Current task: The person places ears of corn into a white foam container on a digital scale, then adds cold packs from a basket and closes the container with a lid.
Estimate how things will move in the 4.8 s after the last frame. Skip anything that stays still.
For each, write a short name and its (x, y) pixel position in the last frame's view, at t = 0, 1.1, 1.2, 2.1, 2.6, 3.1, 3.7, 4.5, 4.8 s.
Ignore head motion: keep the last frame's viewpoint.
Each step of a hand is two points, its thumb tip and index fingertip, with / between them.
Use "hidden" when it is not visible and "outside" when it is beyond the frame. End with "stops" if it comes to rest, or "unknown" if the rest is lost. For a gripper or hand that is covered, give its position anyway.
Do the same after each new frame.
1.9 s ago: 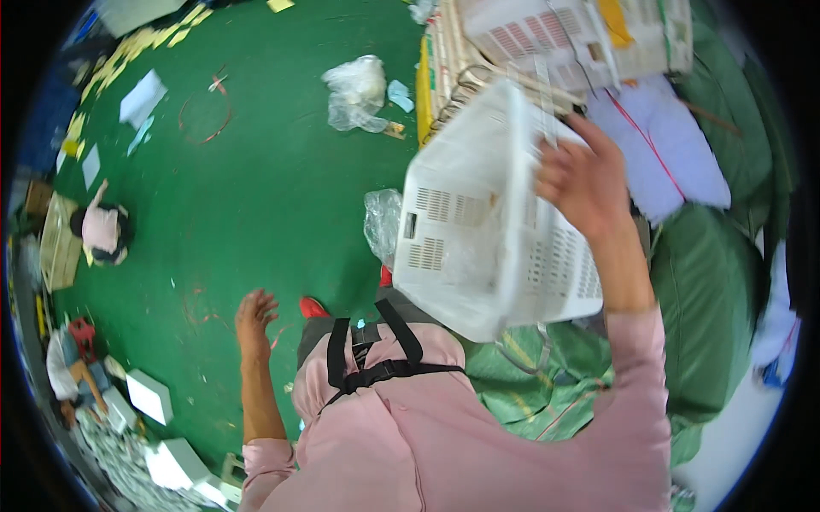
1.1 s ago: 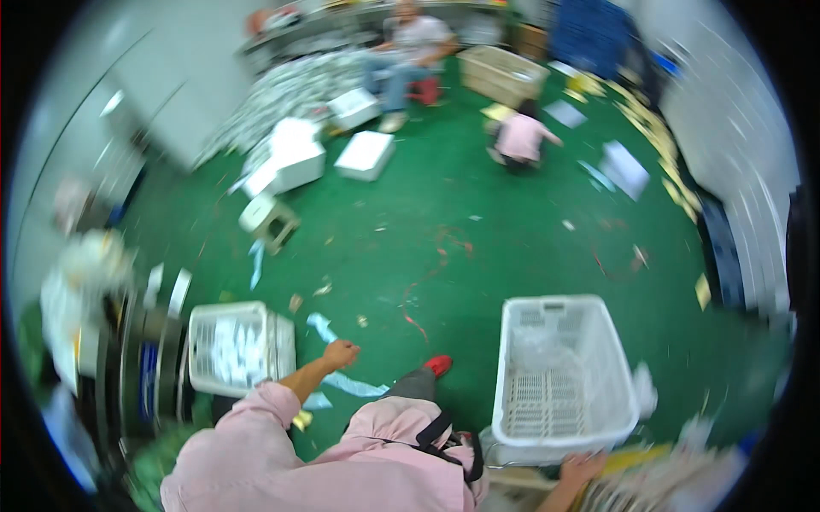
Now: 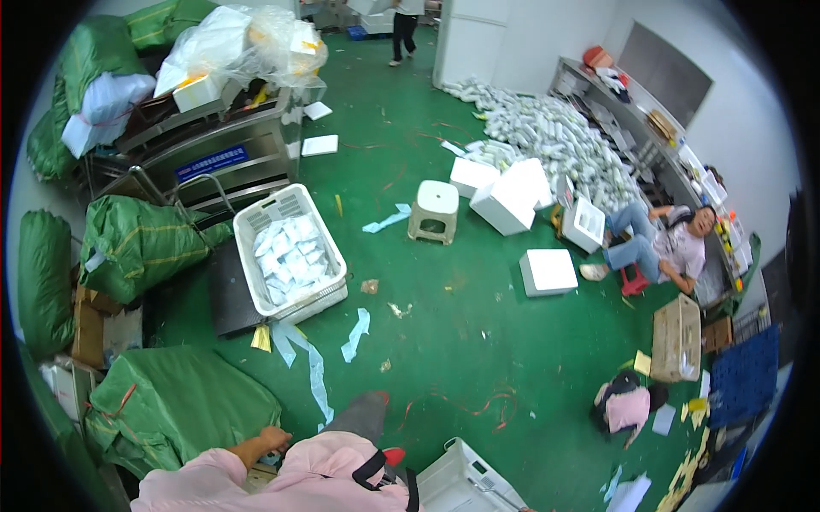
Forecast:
empty white plastic basket with metal hook: (464, 484) (480, 293) (480, 295) (393, 433) (302, 437) (281, 432) (303, 458) (319, 459) (293, 427)
left hand: (288, 434)/(288, 444) (279, 432)/(282, 438) (281, 453)/(283, 458) (230, 313)/(230, 320) (240, 313)/(239, 319) (190, 338)/(194, 338) (253, 303)/(248, 309) (265, 305)/(264, 309) (232, 288)/(227, 294)
right hand: outside (538, 346)/(524, 349) (546, 345)/(532, 348) (425, 497)/(412, 499) (327, 511)/(314, 507) (318, 502)/(308, 502) (293, 474)/(286, 474) (287, 462)/(278, 458) (290, 469)/(278, 464)

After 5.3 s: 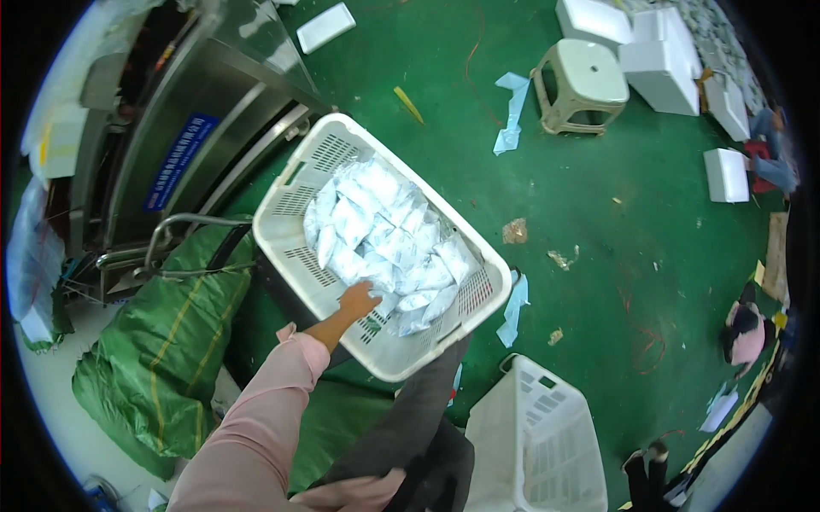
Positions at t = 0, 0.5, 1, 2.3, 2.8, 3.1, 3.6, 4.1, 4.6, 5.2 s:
white cold pack: hidden (410, 273) (480, 333) (708, 245) (747, 173) (737, 143) (733, 118) (726, 100) (716, 88) (716, 88)
white cold pack: hidden hidden hidden hidden (630, 161) (665, 109) (687, 100) (728, 161) (723, 132) (721, 185)
left hand: (379, 300)/(368, 286) (417, 277)/(396, 277) (423, 324)/(444, 311) (402, 321)/(404, 320) (644, 152)/(630, 158) (677, 97)/(661, 100) (703, 91)/(681, 93) (736, 152)/(720, 155) (733, 132)/(721, 133) (731, 153)/(727, 154)
right hand: outside (608, 505)/outside (494, 323)/(492, 309) (725, 240)/(715, 236) (757, 165)/(750, 164) (746, 133)/(740, 136) (738, 107)/(734, 111) (729, 88)/(726, 94) (728, 137)/(720, 145) (723, 186)/(720, 191)

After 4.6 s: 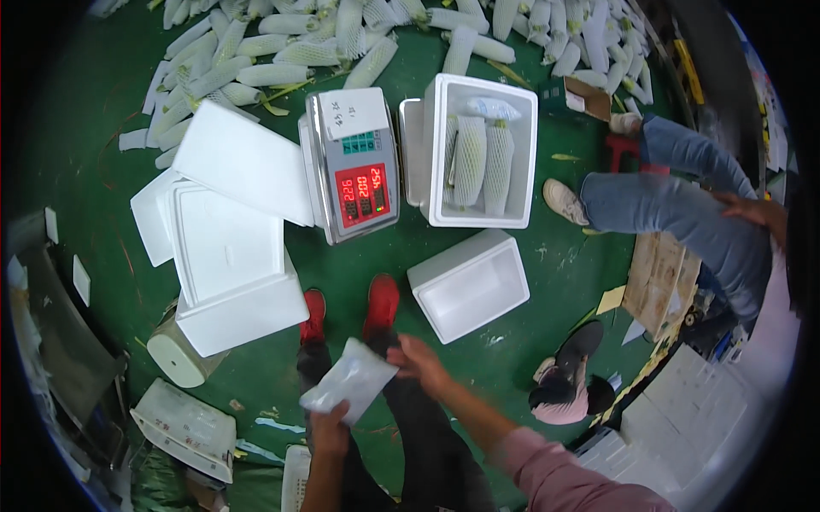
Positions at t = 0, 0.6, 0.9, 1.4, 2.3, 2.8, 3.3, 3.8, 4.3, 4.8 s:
white cold pack: (348, 381) (485, 290) (466, 281) stops
pair of white cold packs: hidden hidden hidden hidden hidden (175, 402) (175, 406) (184, 420) (167, 449) (232, 442)
left hand: (348, 407)/(341, 385) (397, 376)/(396, 368) (303, 406)/(306, 402) (303, 460)/(307, 457) (244, 480)/(252, 480) (184, 415)/(190, 407) (187, 415)/(188, 405) (194, 429)/(192, 419) (166, 456)/(169, 450) (207, 432)/(211, 422)
right hand: (406, 341)/(398, 338) (488, 294)/(485, 296) (463, 321)/(467, 315) (460, 360)/(463, 356) (217, 421)/(220, 411) (155, 410)/(151, 398) (167, 413)/(170, 405) (176, 427)/(183, 421) (152, 439)/(163, 436) (246, 442)/(236, 428)

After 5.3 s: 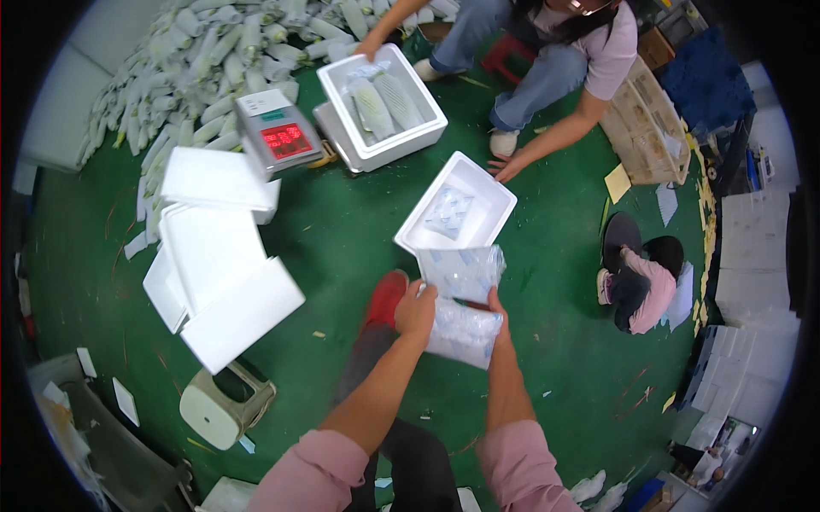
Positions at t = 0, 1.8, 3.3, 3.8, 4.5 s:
pair of white cold packs: (461, 302) (457, 252) stops
white foam lids: hidden hidden (181, 252) (184, 234) (168, 166)
white foam box: (243, 317) (243, 317) (263, 342) (268, 365) (293, 354)
white foam box: (211, 250) (211, 250) (250, 278) (277, 280) (285, 259)
left hand: (431, 290)/(420, 284) outside (225, 344)/(221, 339) (234, 364)/(231, 362) (270, 361)/(251, 352)
right hand: (492, 287)/(464, 287) (491, 437)/(491, 425) (188, 292)/(196, 289) (174, 257)/(181, 258) (136, 194)/(147, 166)

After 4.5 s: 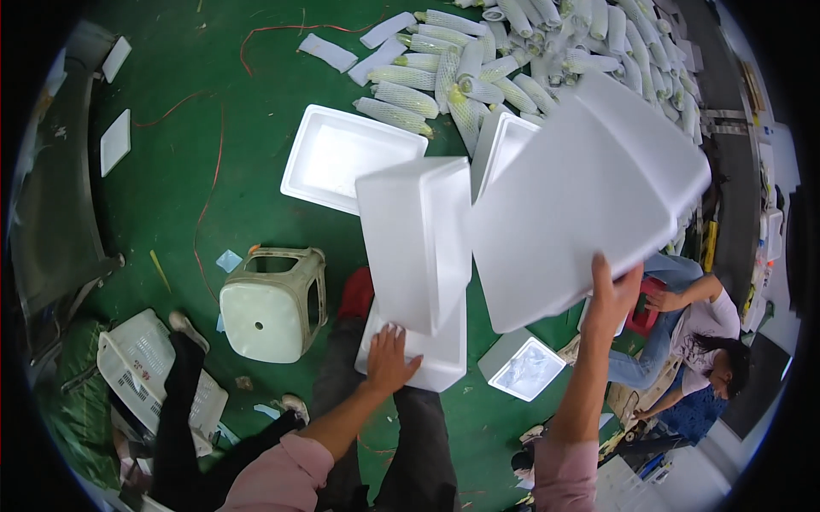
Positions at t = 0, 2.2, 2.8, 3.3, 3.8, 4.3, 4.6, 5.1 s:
white foam lids: (583, 205) (657, 291) stops
white foam box: (416, 348) (413, 327) (425, 307) (465, 313) stops
white foam box: (348, 159) (348, 159) (348, 159) (348, 159) (370, 151) (535, 183) stops
left hand: (420, 358)/(405, 332) (371, 368)/(353, 354) (385, 349)/(371, 331) (389, 296)/(380, 294) (349, 210)/(344, 207) (422, 209)/(416, 202) (336, 336)/(326, 327) (341, 397)/(331, 389)
right hand: (603, 256)/(620, 249) (455, 371)/(459, 362) (473, 328)/(485, 313) (513, 351)/(515, 341) (470, 427)/(468, 424) (464, 430)/(459, 426) (478, 451)/(470, 446) (390, 469)/(388, 464)

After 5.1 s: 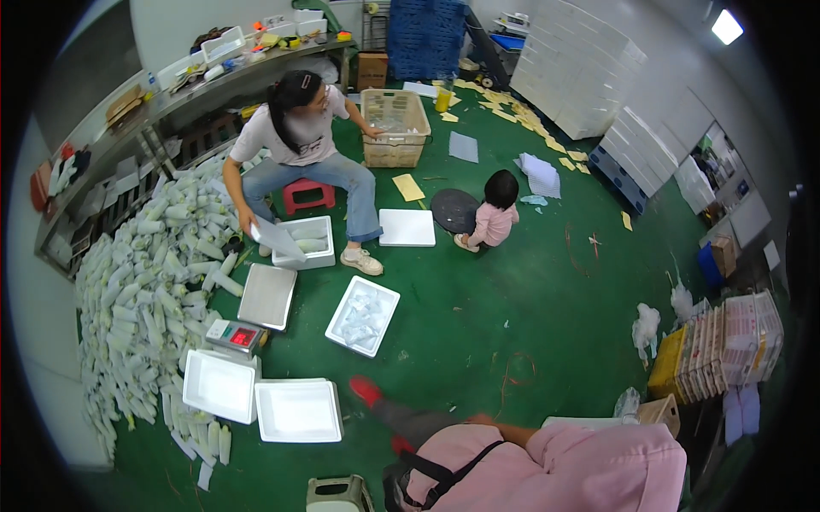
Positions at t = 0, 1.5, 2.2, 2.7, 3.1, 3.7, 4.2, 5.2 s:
empty white plastic basket with metal hook: (583, 422) (583, 422) (583, 422) (583, 422) (583, 422) (581, 416) (577, 450) outside
left hand: (355, 489)/(358, 492) (449, 461)/(453, 462) (499, 474)/(498, 475) (487, 500)/(489, 494) outside/(474, 507) (602, 467)/(592, 468) (629, 496)/(635, 487) unknown
right hand: (464, 429)/(466, 427) (525, 346)/(525, 353) (414, 415)/(422, 414) (357, 452)/(364, 449) outside outside outside outside

